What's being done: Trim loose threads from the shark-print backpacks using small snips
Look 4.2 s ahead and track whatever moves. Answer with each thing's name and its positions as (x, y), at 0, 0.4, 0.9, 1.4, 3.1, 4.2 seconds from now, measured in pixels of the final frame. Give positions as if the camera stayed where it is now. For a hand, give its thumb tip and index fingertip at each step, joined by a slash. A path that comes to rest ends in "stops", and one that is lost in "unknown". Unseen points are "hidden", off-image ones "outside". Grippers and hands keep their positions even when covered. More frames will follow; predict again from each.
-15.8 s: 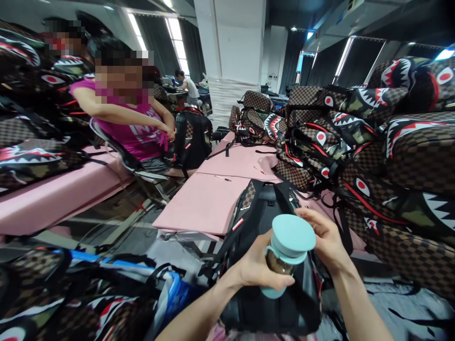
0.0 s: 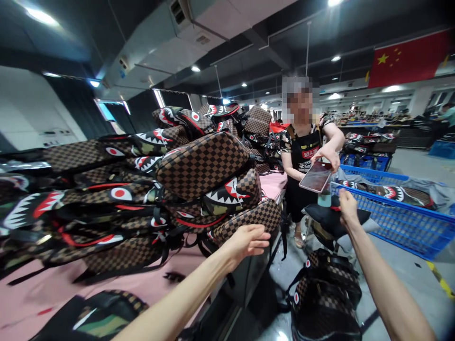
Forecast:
smartphone: (316, 177) (299, 189) (217, 330) outside outside outside
shark-print backpack with black padded back: (89, 322) (89, 322) outside outside outside outside
left hand: (265, 228)/(263, 229) (184, 325)/(191, 314) outside unknown
right hand: (340, 184)/(330, 192) (293, 195)/(287, 192) (217, 336)/(218, 336) outside (156, 328)/outside outside

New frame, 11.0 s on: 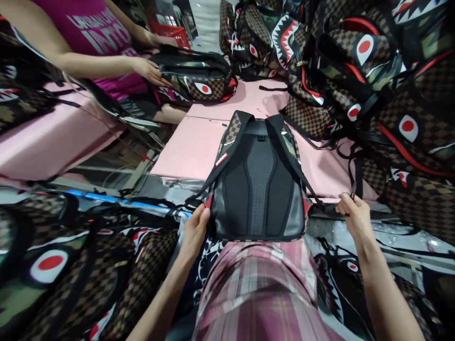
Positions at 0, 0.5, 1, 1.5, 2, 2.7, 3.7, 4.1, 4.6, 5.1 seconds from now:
shark-print backpack with black padded back: (259, 180) (268, 171) (273, 168) (273, 171) (270, 173) (261, 180) (265, 193) (260, 195) (264, 197) (258, 195)
small black thread snips: (351, 198) (332, 175) (331, 229) (287, 223) (251, 227) (331, 207) (326, 215) (323, 222) (326, 221) hidden
left hand: (208, 211)/(210, 206) (225, 199)/(224, 193) (267, 219)/(267, 202) (246, 217)/(250, 202) (244, 218)/(254, 203) (233, 224)/(231, 200) (239, 210)/(243, 204) (218, 207)/(219, 197) (210, 187)/(214, 167) (218, 178)/(218, 168)
right hand: (344, 196)/(343, 201) (318, 176)/(322, 181) (324, 221)/(316, 220) (287, 227)/(280, 213) (248, 222)/(248, 224) (322, 208)/(319, 214) (310, 206)/(313, 205) (311, 216)/(315, 214) (311, 215)/(316, 213) unknown

